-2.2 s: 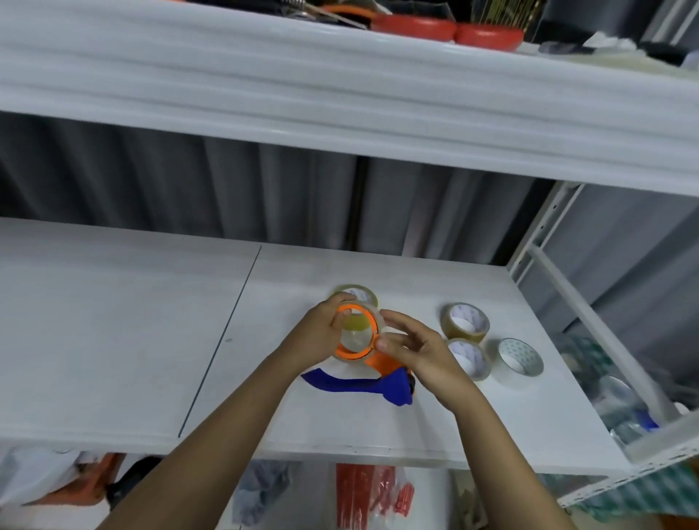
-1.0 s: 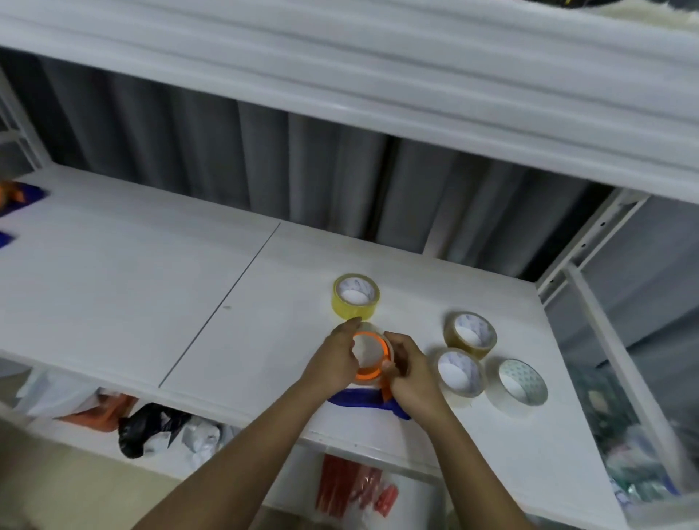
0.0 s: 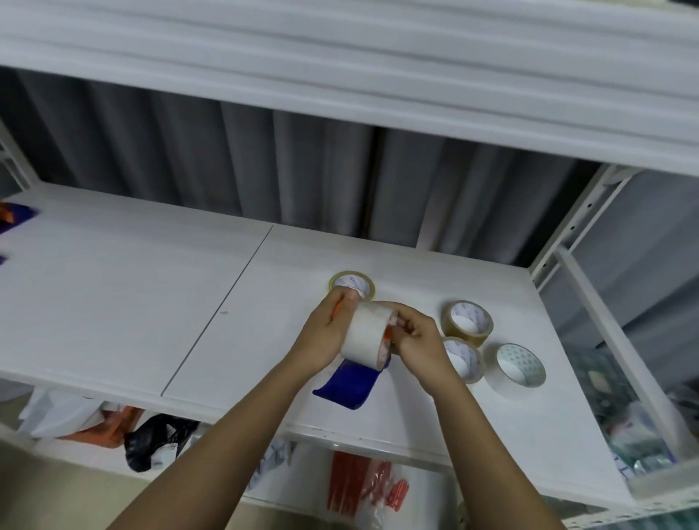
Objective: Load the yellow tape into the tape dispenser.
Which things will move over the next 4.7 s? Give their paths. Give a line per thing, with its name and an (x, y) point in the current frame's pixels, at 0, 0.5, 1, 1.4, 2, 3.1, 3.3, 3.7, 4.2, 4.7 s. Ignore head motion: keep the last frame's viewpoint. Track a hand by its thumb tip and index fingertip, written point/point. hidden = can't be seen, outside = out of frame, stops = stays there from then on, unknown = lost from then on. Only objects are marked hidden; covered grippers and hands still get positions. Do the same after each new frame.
orange and blue tape dispenser: (354, 369) (348, 347) (333, 330) (314, 335) (300, 338) (292, 372) (291, 369) (287, 359) (299, 355) (304, 356)
clear whitish tape roll: (368, 333) (388, 330) (409, 311) (412, 316) (415, 322) stops
yellow tape roll: (352, 288) (352, 288) (352, 288) (352, 288) (350, 325) (346, 356) (336, 350) (335, 339) stops
left hand: (352, 291)/(365, 300) (331, 280)/(349, 291) (313, 275)/(327, 283) (291, 282)/(306, 286) (273, 287)/(289, 289) (285, 313)/(301, 317) (285, 310)/(300, 313) (282, 302)/(297, 301) (299, 303)/(305, 297) (301, 301)/(310, 300)
right hand: (388, 326)/(371, 303) (378, 349)/(403, 304) (400, 329)/(415, 284) (379, 323)/(384, 277) (334, 338)/(348, 295) (340, 341)/(350, 330) (329, 334)/(338, 323) (329, 322)/(333, 312) (334, 314)/(335, 308) (332, 324)/(345, 312)

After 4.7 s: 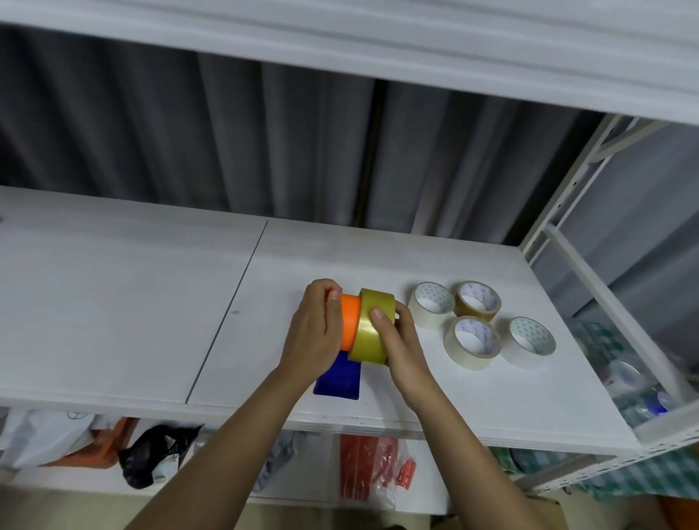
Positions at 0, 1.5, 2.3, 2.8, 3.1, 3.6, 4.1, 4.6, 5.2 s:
orange and blue tape dispenser: (345, 345) (352, 352) (348, 362) (345, 367) (344, 367) (339, 366) (342, 367) stops
yellow tape roll: (372, 326) (354, 330) (338, 347) (336, 349) (335, 347) (344, 347) (345, 348) (345, 353) (348, 359)
left hand: (340, 291)/(342, 290) (339, 303)/(341, 298) (340, 348)/(345, 312) (337, 349)/(335, 318) (336, 353)/(335, 322) (333, 340)/(340, 320) (342, 333)/(340, 326) (347, 333)/(348, 325) (354, 336)/(358, 324)
right hand: (373, 311)/(377, 299) (331, 339)/(381, 292) (353, 347)/(348, 314) (352, 352)/(349, 327) (356, 349)/(350, 324) (371, 338)/(364, 309) (338, 372)/(359, 320) (347, 357)/(356, 319) (358, 352)/(357, 329)

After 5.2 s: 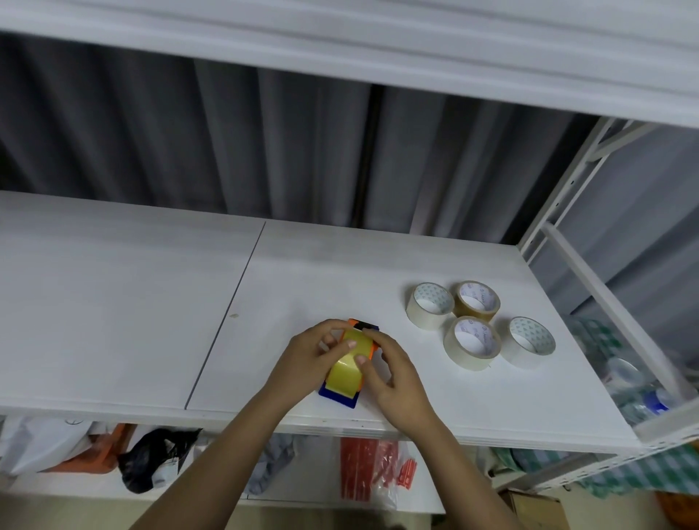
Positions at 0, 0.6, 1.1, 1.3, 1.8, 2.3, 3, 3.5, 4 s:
left hand: (354, 339)/(358, 327) (354, 354)/(357, 329) (352, 348)/(354, 326) (353, 346)/(352, 321) (353, 345)/(353, 327) (351, 352)/(348, 315) (349, 364)/(351, 332) (353, 348)/(357, 320) (354, 368)/(357, 332)
right hand: (358, 355)/(357, 331) (359, 353)/(356, 329) (363, 331)/(348, 327) (355, 343)/(350, 324) (360, 334)/(347, 331) (362, 347)/(355, 326) (363, 331)/(350, 331) (369, 346)/(360, 332) (368, 328)/(355, 332)

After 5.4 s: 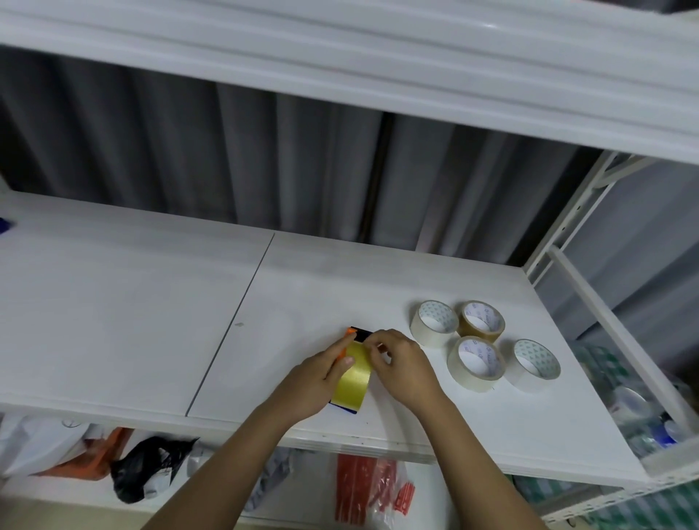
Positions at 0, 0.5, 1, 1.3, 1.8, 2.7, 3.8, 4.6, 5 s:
orange and blue tape dispenser: (353, 369) (353, 363) (351, 342) (348, 339) (344, 341) (344, 343) (339, 349) (341, 356) (343, 359)
yellow tape roll: (352, 375) (344, 361) (347, 339) (343, 334) (343, 332) (341, 336) (335, 340) (336, 348) (338, 352)
left hand: (351, 354)/(357, 328) (354, 391)/(341, 332) (356, 357)/(353, 312) (357, 351)/(349, 302) (357, 351)/(347, 302) (357, 355)/(351, 306) (349, 359)/(336, 309) (348, 369)/(338, 315) (351, 377)/(343, 320)
right hand: (369, 347)/(362, 345) (354, 362)/(361, 339) (333, 345)/(360, 315) (351, 326)/(357, 316) (339, 334)/(356, 310) (364, 335)/(360, 326) (359, 345)/(354, 336) (366, 342)/(363, 336) (366, 340)/(363, 342)

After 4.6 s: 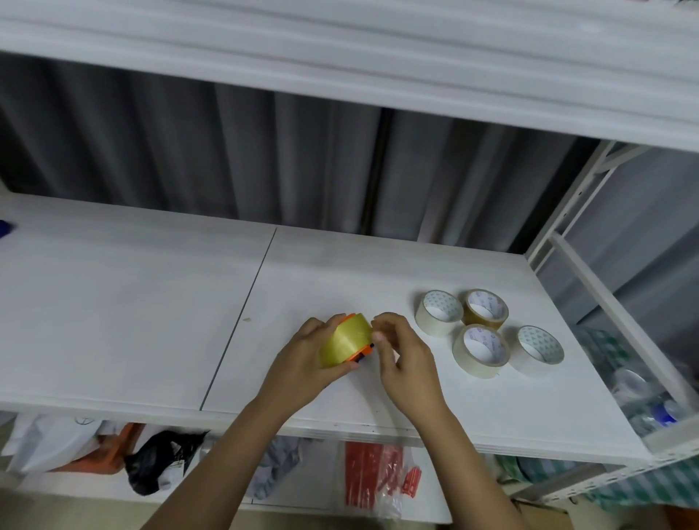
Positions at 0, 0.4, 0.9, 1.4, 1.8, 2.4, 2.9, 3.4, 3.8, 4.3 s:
orange and blue tape dispenser: (351, 348) (353, 351) (359, 351) (361, 351) (362, 362) (356, 380) (359, 383) (362, 383) stops
yellow tape roll: (345, 340) (347, 345) (354, 349) (359, 348) (357, 349) (356, 359) (356, 363) (355, 364) (352, 365) (345, 365)
left hand: (358, 360)/(346, 308) (361, 368)/(351, 312) (369, 369)/(363, 315) (372, 369)/(364, 316) (364, 370)/(358, 325) (372, 369)/(363, 331) (371, 370)/(362, 333) (374, 374)/(365, 343) (369, 379)/(363, 342) (360, 379)/(352, 351)
right hand: (375, 334)/(372, 328) (375, 331)/(372, 333) (378, 325)/(375, 331) (385, 321)/(384, 330) (395, 321)/(393, 333) (386, 336)/(381, 343) (391, 337)/(388, 345) (397, 343)/(393, 352) (403, 348)/(398, 354) (399, 349)/(392, 347)

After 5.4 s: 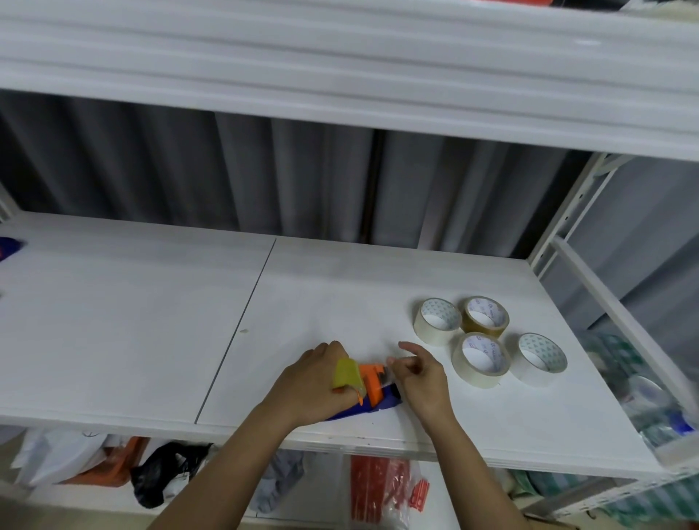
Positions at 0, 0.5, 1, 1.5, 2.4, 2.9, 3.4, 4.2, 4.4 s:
orange and blue tape dispenser: (364, 396) (363, 395) (365, 375) (363, 362) stops
yellow tape roll: (346, 376) (346, 377) (342, 370) (333, 354) (341, 360) (339, 360) (339, 363) stops
left hand: (356, 388)/(346, 365) (361, 388)/(347, 364) (351, 383)/(346, 353) (339, 368)/(334, 340) (342, 349)/(332, 348) (353, 341)/(331, 348) (356, 343)/(331, 350) (368, 367)/(335, 354) (368, 366)/(333, 354)
right hand: (393, 362)/(392, 347) (394, 365)/(392, 380) (401, 352)/(399, 363) (413, 337)/(411, 347) (397, 334)/(402, 351) (400, 348)/(402, 360) (402, 350)/(408, 365) (398, 340)/(399, 353) (395, 338)/(397, 356)

